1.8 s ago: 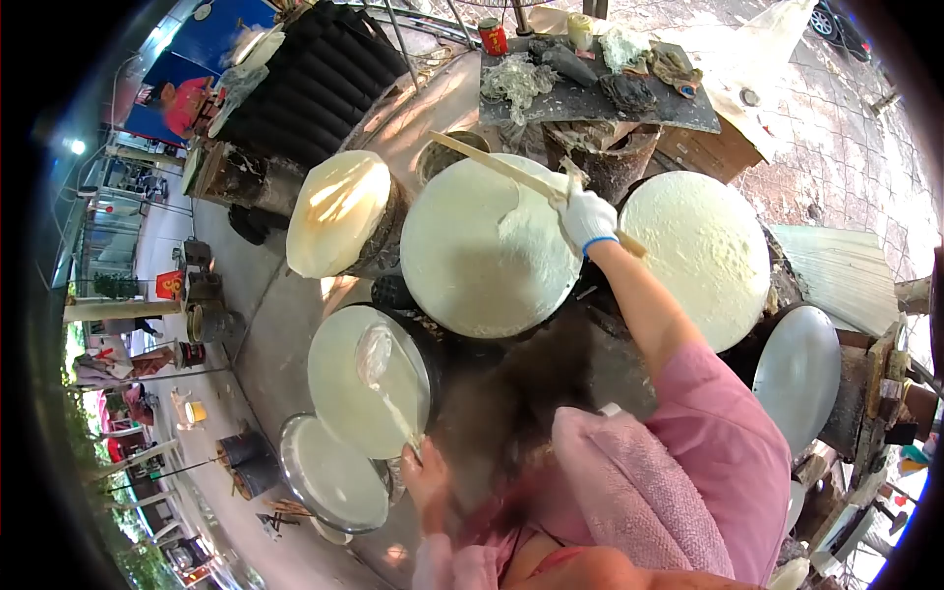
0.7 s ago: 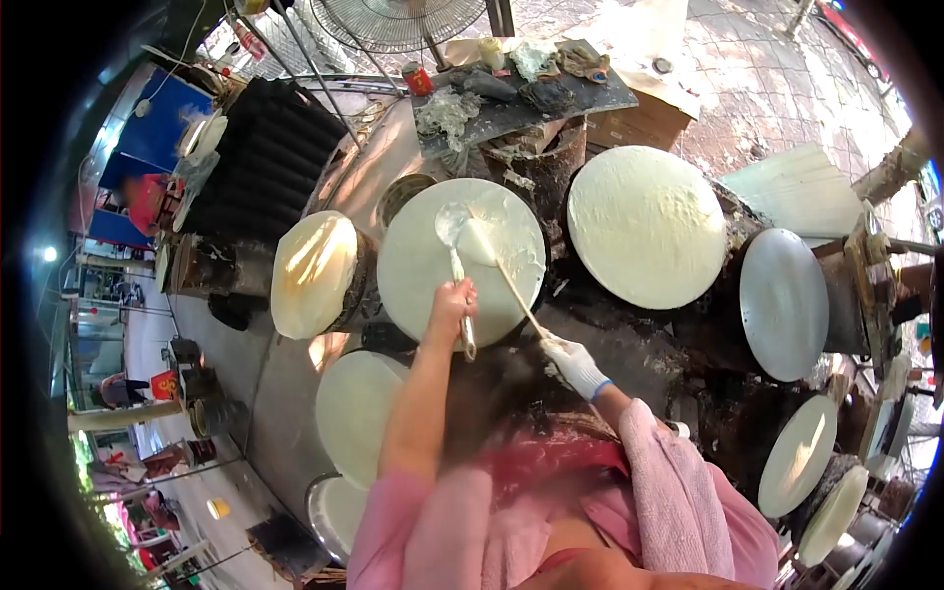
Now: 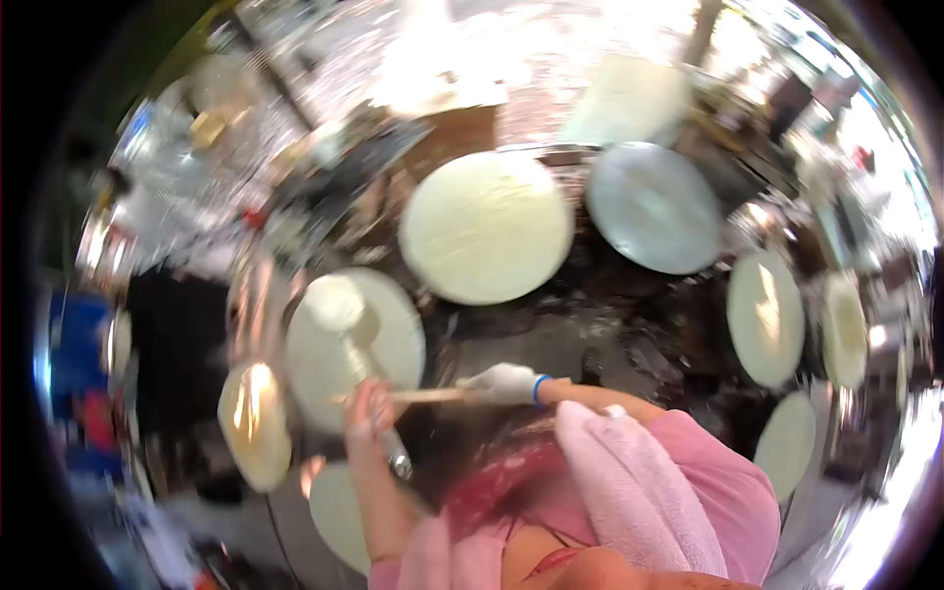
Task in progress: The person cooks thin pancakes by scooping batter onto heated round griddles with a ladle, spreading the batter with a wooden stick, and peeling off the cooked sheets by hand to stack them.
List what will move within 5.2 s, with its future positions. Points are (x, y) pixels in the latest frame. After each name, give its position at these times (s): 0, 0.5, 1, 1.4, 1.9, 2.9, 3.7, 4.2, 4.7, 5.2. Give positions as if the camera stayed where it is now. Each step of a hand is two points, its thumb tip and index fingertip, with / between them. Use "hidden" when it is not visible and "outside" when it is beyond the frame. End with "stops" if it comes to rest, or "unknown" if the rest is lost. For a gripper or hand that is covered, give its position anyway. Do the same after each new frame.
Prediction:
metal ladle: (358, 364) (688, 185) (661, 157) (594, 166) (571, 187) (589, 220) (598, 210) (642, 263) (547, 236) (593, 250)
long flat wooden stick: (428, 395) (731, 222) (701, 214) (687, 205) (677, 190) (678, 187) (668, 191) (696, 228) (666, 231) (689, 226)
left hand: (363, 379)/(373, 388) (683, 194)/(687, 211) (672, 179)/(657, 170) (602, 189)/(600, 198) (585, 211)/(585, 222) (606, 240)/(609, 251) (603, 229)/(591, 230) (635, 284)/(625, 283) (553, 267)/(548, 272) (607, 282)/(603, 291)
right hand: (471, 394)/(470, 383) (735, 283)/(738, 274) (700, 255)/(695, 259) (691, 243)/(684, 246) (699, 229)/(693, 232) (714, 214)/(705, 211) (711, 213)/(701, 212) (713, 278)/(700, 281) (660, 269)/(653, 285) (689, 273)/(684, 290)

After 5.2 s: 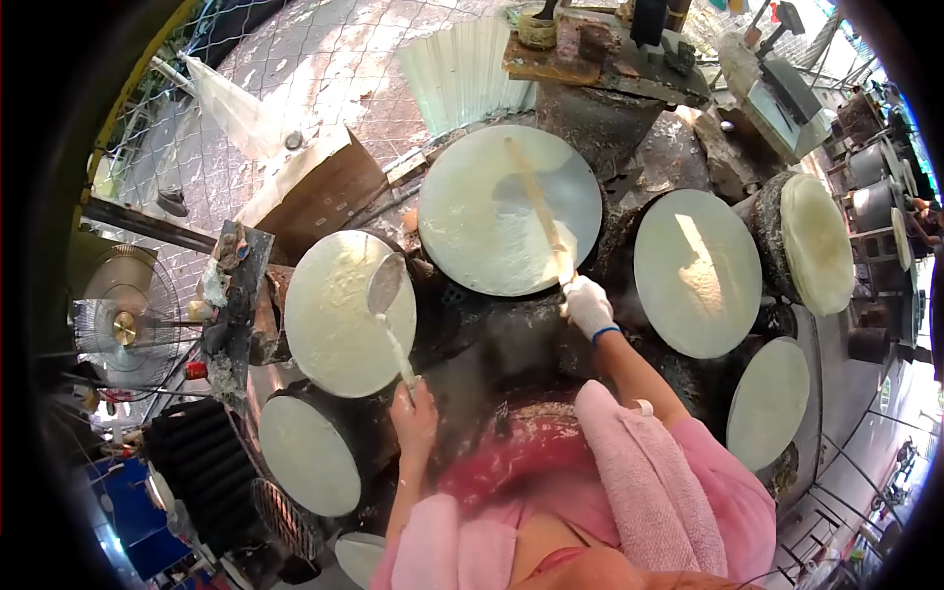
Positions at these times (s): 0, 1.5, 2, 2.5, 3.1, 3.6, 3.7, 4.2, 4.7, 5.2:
metal ladle: (398, 353) (450, 327) (457, 319) (469, 198) (462, 271) (419, 400) (415, 447) outside outside outside
long flat wooden stick: (546, 221) (573, 233) (584, 230) (565, 260) (501, 306) (552, 257) (501, 305) (415, 416) (337, 448) (420, 419)
left hand: (422, 381)/(426, 387) (476, 357)/(478, 367) (482, 349)/(483, 361) (475, 210)/(473, 221) (473, 273)/(479, 281) (419, 419)/(438, 420) (418, 465)/(435, 465) outside outside outside
right hand: (561, 281)/(565, 300) (607, 274)/(596, 276) (611, 268)/(607, 256) (604, 317)/(606, 302) (511, 337)/(508, 330) (578, 312)/(582, 292) (576, 342)/(571, 316) (489, 432)/(482, 407) (395, 460)/(377, 431) (498, 451)/(489, 424)

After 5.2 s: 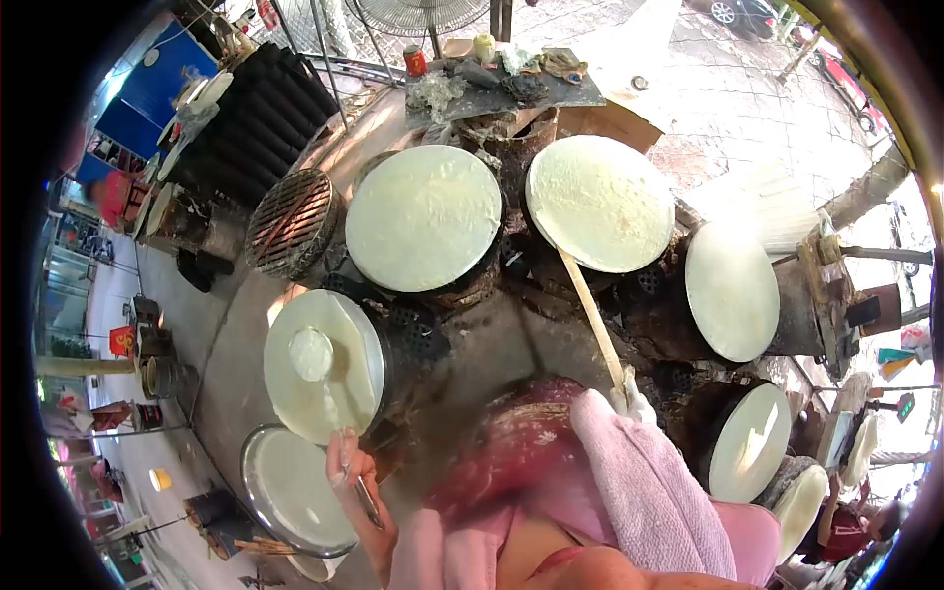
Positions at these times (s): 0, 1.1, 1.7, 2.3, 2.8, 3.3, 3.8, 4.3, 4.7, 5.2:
metal ladle: (333, 416) (331, 455) (340, 486) (311, 547) outside (301, 589) (289, 567) (269, 531) (263, 518) (303, 507)
long flat wooden stick: (593, 313) (521, 197) (620, 74) (229, 305) (257, 430) (250, 422) (176, 340) (169, 167) (326, 185) (257, 291)
thin round pancake: (600, 204) (602, 203) (649, 159) (309, 199) (308, 374) (305, 375) (257, 338) (207, 241) (287, 222) (287, 223)
thin round pancake: (320, 366) (320, 366) (320, 366) (320, 366) (320, 366) (317, 369) (281, 316) (217, 236) (299, 220) hidden
left hand: (342, 453)/(340, 430) (334, 478)/(341, 466) (335, 513)/(350, 487) (316, 559)/(324, 550) outside outside (293, 575)/(299, 570) (273, 540)/(278, 532) (268, 531)/(273, 523) (315, 522)/(318, 527)
right hand: (616, 394)/(629, 372) (547, 237)/(563, 207) (682, 132)/(677, 121) (279, 274)/(273, 273) (285, 434)/(282, 421) (283, 427)/(271, 408) (204, 333)/(199, 320) (182, 195)/(186, 180) (315, 214)/(320, 205) (268, 316)/(275, 313)

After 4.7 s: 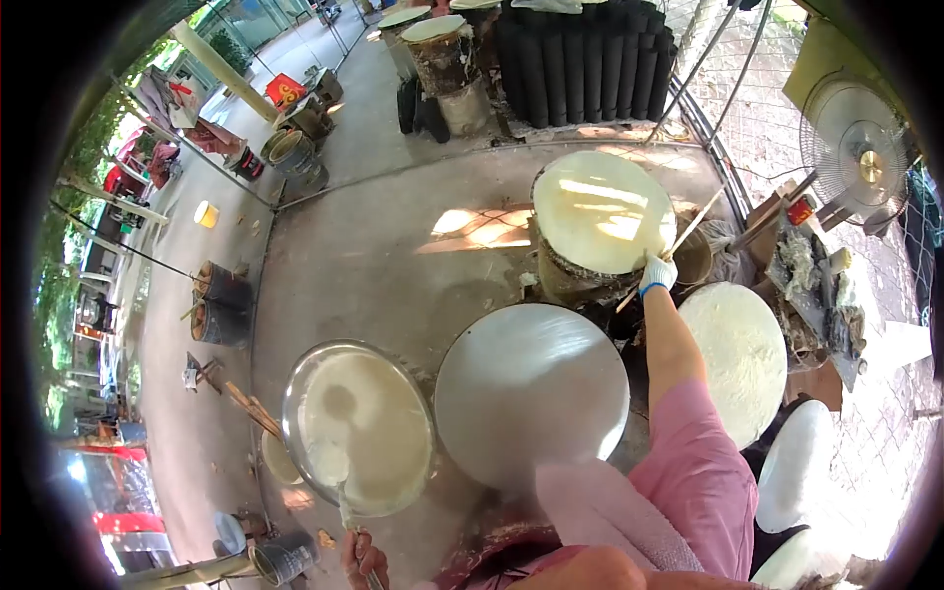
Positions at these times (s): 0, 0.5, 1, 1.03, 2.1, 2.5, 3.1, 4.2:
metal ladle: (345, 515) (360, 472) (392, 452) (392, 458) (260, 490) (408, 475) (529, 406) (375, 461)
long flat wooden stick: (681, 239) (613, 333) (465, 498) (461, 502) (509, 518) (569, 509) (608, 430) (590, 397)
left hand: (343, 533)/(359, 531) (362, 497)/(359, 499) (391, 468)/(384, 470) (391, 473)/(388, 478) (268, 499)/(282, 508) (396, 472)/(408, 487) (536, 438)/(524, 428) (387, 484)/(392, 491)
right hand: (646, 248)/(655, 244) (593, 368)/(595, 365) (475, 573)/(501, 557) (475, 575)/(499, 560) (500, 589)/(517, 576) (550, 577)/(567, 559) (592, 498)/(604, 482) (613, 461)/(613, 450)

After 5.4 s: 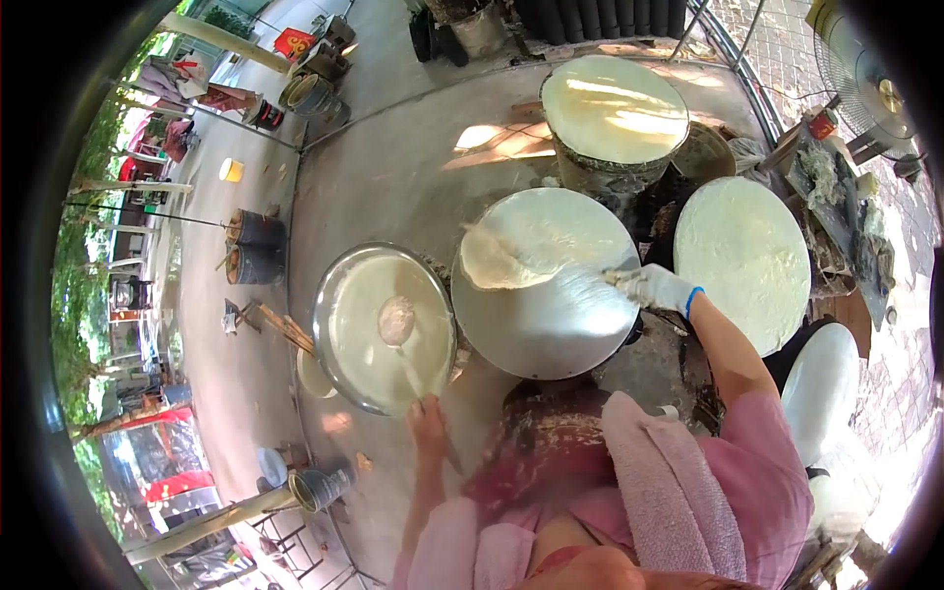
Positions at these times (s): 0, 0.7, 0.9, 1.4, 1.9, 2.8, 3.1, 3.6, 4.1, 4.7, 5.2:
metal ladle: (411, 376) (437, 330) (446, 353) (447, 385) (346, 407) (421, 437) (419, 429) (444, 422) (558, 276) (513, 350) (748, 401)
long flat wooden stick: (553, 265) (566, 264) (555, 303) (532, 337) (539, 329) (593, 351) (605, 292) (636, 334) (616, 362) (539, 371) (739, 432)
left hand: (434, 397)/(433, 404) (442, 355)/(432, 358) (445, 381)/(435, 381) (443, 413)/(442, 414) (358, 427)/(362, 432) (435, 455)/(439, 460) (435, 454)/(435, 456) (461, 446)/(462, 451) (559, 293)/(551, 305) (507, 351)/(516, 362) (726, 399)/(723, 424)
right hand: (622, 291)/(614, 290) (634, 283)/(624, 271) (615, 314)/(612, 317) (536, 405)/(524, 405) (527, 387)/(530, 392) (606, 381)/(615, 378) (637, 327)/(656, 303) (628, 407)/(634, 390) (625, 427)/(631, 410) (540, 413)/(542, 399) (698, 490)/(705, 475)

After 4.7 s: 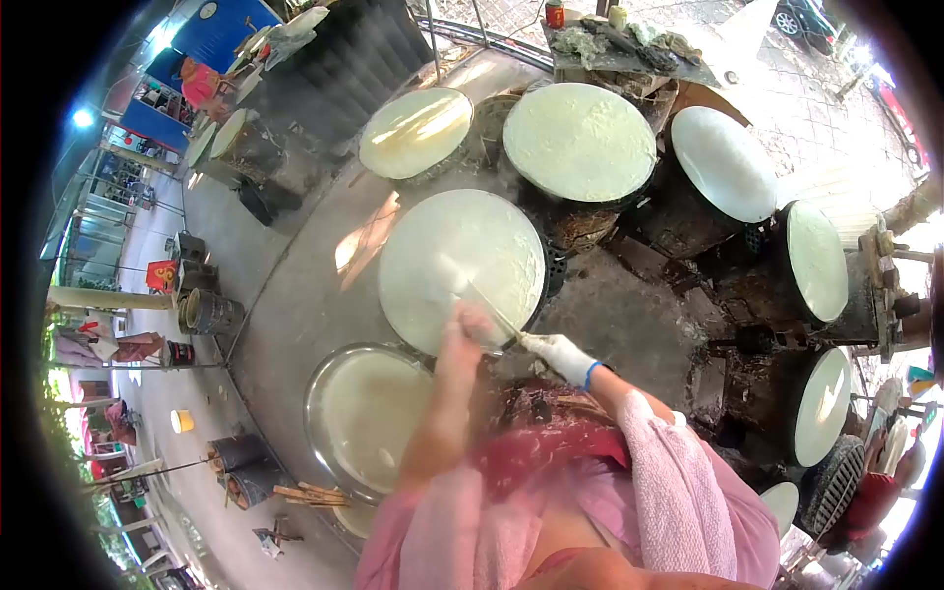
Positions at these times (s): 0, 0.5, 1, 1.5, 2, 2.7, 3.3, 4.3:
metal ladle: (457, 304) (623, 160) (774, 149) (711, 89) (672, 101) (683, 131) (685, 150) (699, 182)
long flat wooden stick: (499, 317) (679, 219) (789, 181) (763, 156) (772, 166) (754, 153) (746, 150) (753, 178)
left hand: (454, 308)/(468, 311) (605, 170)/(625, 186) (776, 150)/(775, 164) (720, 109)/(717, 114) (681, 124)/(678, 129) (694, 151)/(694, 156) (697, 168)/(698, 177) (704, 200)/(695, 199)
right hand: (528, 344)/(523, 340) (703, 283)/(698, 274) (787, 225)/(793, 222) (768, 190)/(764, 199) (779, 199)/(775, 203) (783, 188)/(777, 190) (777, 175)/(772, 185) (790, 201)/(781, 203)

